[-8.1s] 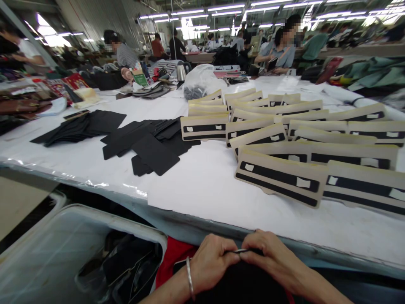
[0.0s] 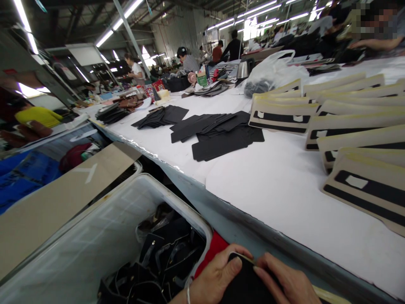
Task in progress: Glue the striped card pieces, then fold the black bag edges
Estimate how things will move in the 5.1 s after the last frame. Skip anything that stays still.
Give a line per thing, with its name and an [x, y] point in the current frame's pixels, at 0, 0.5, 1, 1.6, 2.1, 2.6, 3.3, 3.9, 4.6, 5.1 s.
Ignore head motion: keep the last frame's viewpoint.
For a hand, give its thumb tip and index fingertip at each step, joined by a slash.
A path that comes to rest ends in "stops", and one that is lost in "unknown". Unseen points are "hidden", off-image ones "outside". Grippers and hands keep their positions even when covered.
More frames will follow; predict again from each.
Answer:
black fabric piece: [248, 285] [248, 287] [250, 290] [264, 298] [264, 301] [264, 303] outside outside outside outside
beige card with black stripes: [326, 296] [325, 295] [336, 301] outside outside outside outside [270, 286] [279, 292] [296, 298]
left hand: [242, 258]/[251, 260] [242, 261]/[252, 262] [240, 258]/[252, 261] [244, 259]/[255, 272] [243, 260]/[253, 274] [242, 259]/[253, 273] [255, 273]/[256, 280] [256, 280]/[256, 291] [272, 297]/outside [295, 303]/outside

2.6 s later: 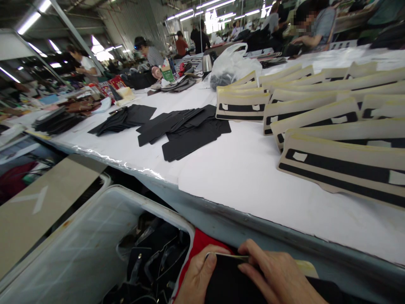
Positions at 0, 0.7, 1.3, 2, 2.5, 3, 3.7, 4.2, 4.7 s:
black fabric piece: [237, 283] [234, 287] [245, 294] [250, 295] [263, 297] [280, 302] outside outside outside
beige card with black stripes: [305, 268] [308, 270] [243, 265] [251, 268] [264, 268] [279, 273] [280, 268] [288, 277] [315, 284]
left hand: [215, 250]/[229, 258] [227, 259]/[231, 264] [230, 264]/[231, 274] [245, 275]/[250, 280] [262, 273]/[268, 282] [265, 285]/[288, 283] [277, 278]/[289, 282] [283, 286]/[298, 298] [284, 293]/[317, 291]
right hand: [246, 262]/[239, 260] [241, 261]/[238, 271] [264, 268]/[263, 280] [263, 269]/[262, 277] [272, 269]/[274, 279] [294, 277]/[294, 282] [297, 277]/[289, 277] [300, 276]/[300, 288] [319, 293]/[317, 282]

